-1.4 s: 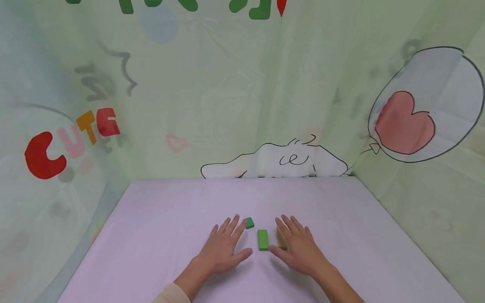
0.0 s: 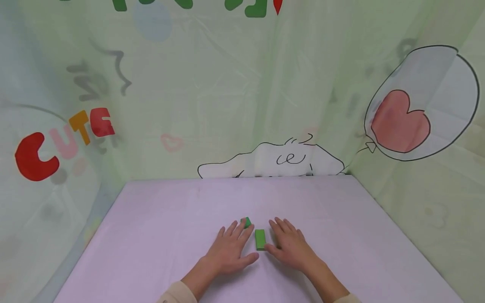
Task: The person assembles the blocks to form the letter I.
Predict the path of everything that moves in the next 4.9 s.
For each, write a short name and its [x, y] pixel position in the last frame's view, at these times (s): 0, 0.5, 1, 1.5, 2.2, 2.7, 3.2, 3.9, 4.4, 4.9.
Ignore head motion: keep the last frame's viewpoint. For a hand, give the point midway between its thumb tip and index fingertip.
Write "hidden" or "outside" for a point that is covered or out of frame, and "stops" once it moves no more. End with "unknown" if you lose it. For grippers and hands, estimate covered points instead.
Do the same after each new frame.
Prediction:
light green rectangular block: [260, 240] [260, 240] [260, 240] [260, 240] [260, 240] [262, 240] [262, 241] [263, 244] [264, 248] [263, 250]
left hand: [266, 238] [270, 240] [273, 243] [274, 242] [272, 240] [272, 241] [272, 242] [273, 244] [274, 247] [273, 250]

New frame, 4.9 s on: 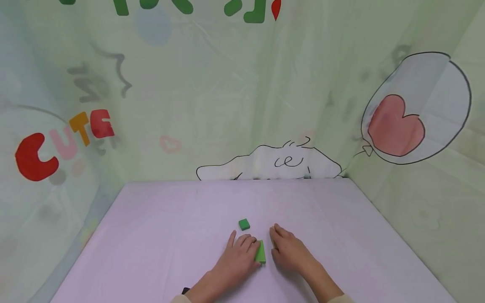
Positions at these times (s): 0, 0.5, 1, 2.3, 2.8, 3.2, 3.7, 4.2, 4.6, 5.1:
light green rectangular block: [261, 252] [260, 259] [262, 263] [264, 272] [264, 278] [264, 282] stops
left hand: [271, 252] [271, 257] [273, 262] [275, 269] [275, 279] [277, 283] [276, 284] [276, 284] [277, 285] [278, 290]

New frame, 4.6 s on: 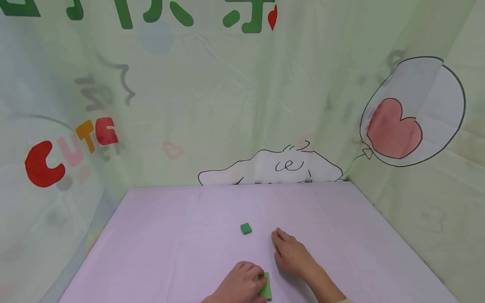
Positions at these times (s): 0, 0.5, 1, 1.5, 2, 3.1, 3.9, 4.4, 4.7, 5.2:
right hand: [285, 242] [285, 242] [285, 242] [286, 241] [286, 242] [287, 242] [286, 244] [282, 245] [280, 246] [277, 248]

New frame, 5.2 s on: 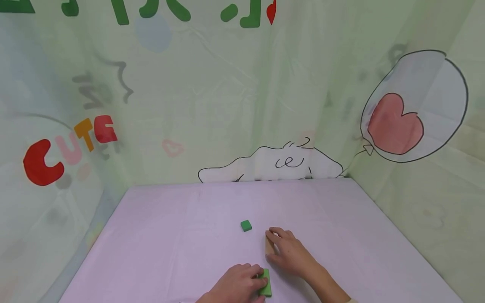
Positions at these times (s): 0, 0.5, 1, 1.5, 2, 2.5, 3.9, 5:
natural wood rectangular block: [270, 244] [266, 245] [263, 248] [262, 251] [262, 253] stops
right hand: [277, 245] [274, 246] [271, 248] [270, 250] [269, 253] [268, 255] [271, 257] [271, 261]

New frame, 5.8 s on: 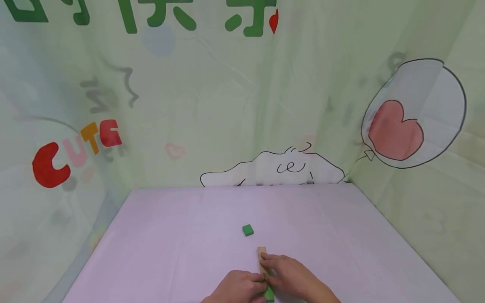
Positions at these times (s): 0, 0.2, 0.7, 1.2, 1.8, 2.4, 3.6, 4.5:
left hand: [278, 293] [279, 294] [278, 295] [279, 294] [280, 294] [279, 294] [280, 294] [260, 256]

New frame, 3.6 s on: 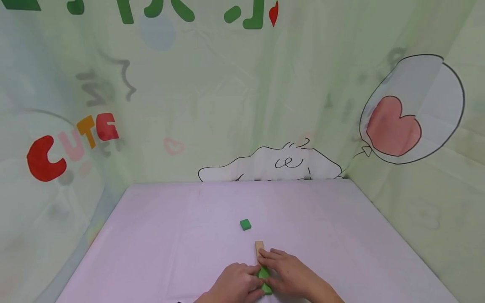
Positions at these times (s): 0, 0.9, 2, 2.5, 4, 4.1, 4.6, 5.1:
small dark green square block: [246, 224] [246, 224] [246, 224] [246, 224] [248, 225] [249, 225] [253, 227] [255, 229]
left hand: [277, 287] [257, 251] [255, 226] [257, 227] [257, 226] [258, 226] [262, 227] [264, 228]

